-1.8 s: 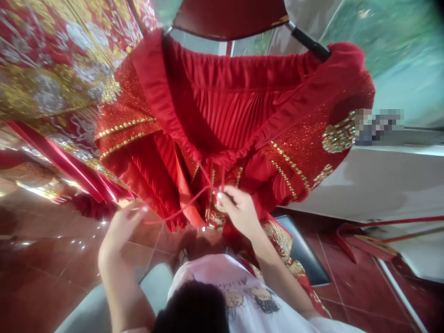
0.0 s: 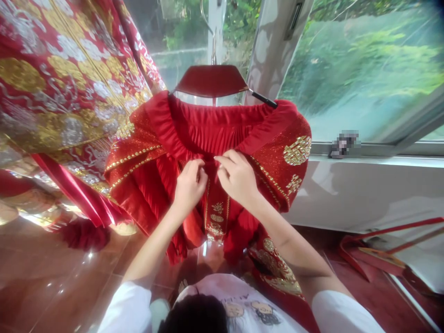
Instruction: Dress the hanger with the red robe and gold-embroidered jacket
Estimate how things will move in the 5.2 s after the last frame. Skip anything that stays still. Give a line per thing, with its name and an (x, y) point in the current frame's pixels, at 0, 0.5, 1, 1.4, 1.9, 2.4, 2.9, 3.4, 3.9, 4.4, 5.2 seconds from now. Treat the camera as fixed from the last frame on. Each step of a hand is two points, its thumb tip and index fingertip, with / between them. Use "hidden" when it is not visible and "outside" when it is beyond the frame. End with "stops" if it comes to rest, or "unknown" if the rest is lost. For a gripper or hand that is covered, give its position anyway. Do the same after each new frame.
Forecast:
left hand: (201, 171)/(206, 166) (207, 170)/(197, 172) (208, 169)/(191, 172) (210, 172)/(199, 176) (199, 161)/(183, 164) (178, 159)/(169, 160) (197, 127)/(200, 130) (211, 147)/(212, 153) (208, 153)/(210, 154) (198, 147)/(197, 146) (196, 134)/(187, 139)
right hand: (219, 163)/(212, 160) (229, 169)/(220, 174) (214, 174)/(217, 173) (234, 172)/(228, 179) (239, 149)/(237, 151) (244, 158)/(243, 147) (226, 140)/(221, 113) (221, 144)/(216, 115) (219, 148)/(209, 127) (232, 141)/(233, 109) (223, 136)/(233, 127)

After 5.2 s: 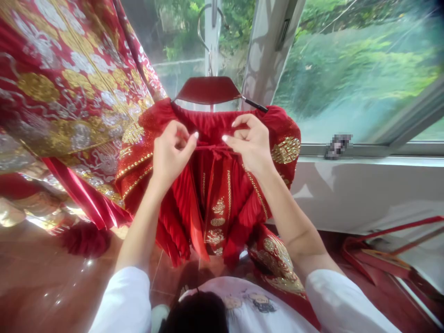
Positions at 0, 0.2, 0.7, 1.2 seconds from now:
red pleated robe with drawstring: (212, 185) (212, 184) (212, 180) (226, 175)
red-brown hanger with metal hook: (210, 90) (210, 90) (209, 90) (219, 88)
left hand: (197, 137)/(188, 142) (190, 142)/(185, 147) (163, 124)/(162, 109) (172, 130)/(162, 131)
right hand: (221, 138)/(231, 131) (229, 136)/(234, 134) (288, 124)/(280, 118) unknown

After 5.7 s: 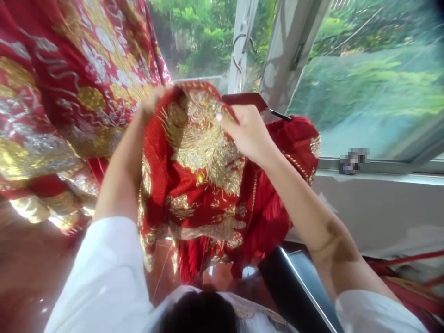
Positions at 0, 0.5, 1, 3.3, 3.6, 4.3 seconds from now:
red gold-embroidered jacket: (198, 171) (210, 180) (199, 173) (188, 168) (189, 173) (190, 178)
right hand: (216, 113)/(222, 131) (220, 131)/(225, 142) (222, 157)/(220, 167) (252, 121)/(255, 123) (263, 89)/(262, 91) (228, 124)/(230, 119)

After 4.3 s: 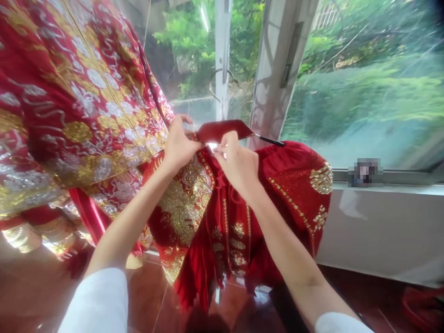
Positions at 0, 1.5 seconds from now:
left hand: (204, 142)/(196, 118) (219, 143)/(236, 101)
right hand: (215, 150)/(217, 145) (232, 147)/(237, 135)

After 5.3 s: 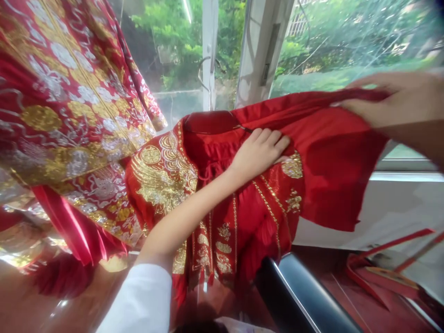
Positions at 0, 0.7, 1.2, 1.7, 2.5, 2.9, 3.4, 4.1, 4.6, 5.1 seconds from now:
red pleated robe with drawstring: (239, 213) (218, 226) stops
red gold-embroidered jacket: hidden (217, 200) (217, 198) (219, 204) (216, 204) (214, 202) (221, 193) (221, 185) (218, 183) (215, 180)
left hand: (287, 155)/(286, 138) (204, 140)/(205, 133) (181, 104)/(172, 125) (162, 150)/(151, 141) (200, 266)/(216, 276) (201, 227)/(204, 223) (212, 223)/(217, 220) (190, 256)/(191, 244) (184, 264)/(186, 274) (178, 263)/(182, 265)

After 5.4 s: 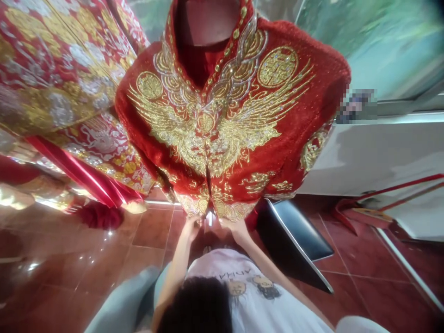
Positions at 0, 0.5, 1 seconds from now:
left hand: (203, 215)/(199, 215) (214, 214)/(210, 206) (214, 212)/(207, 203)

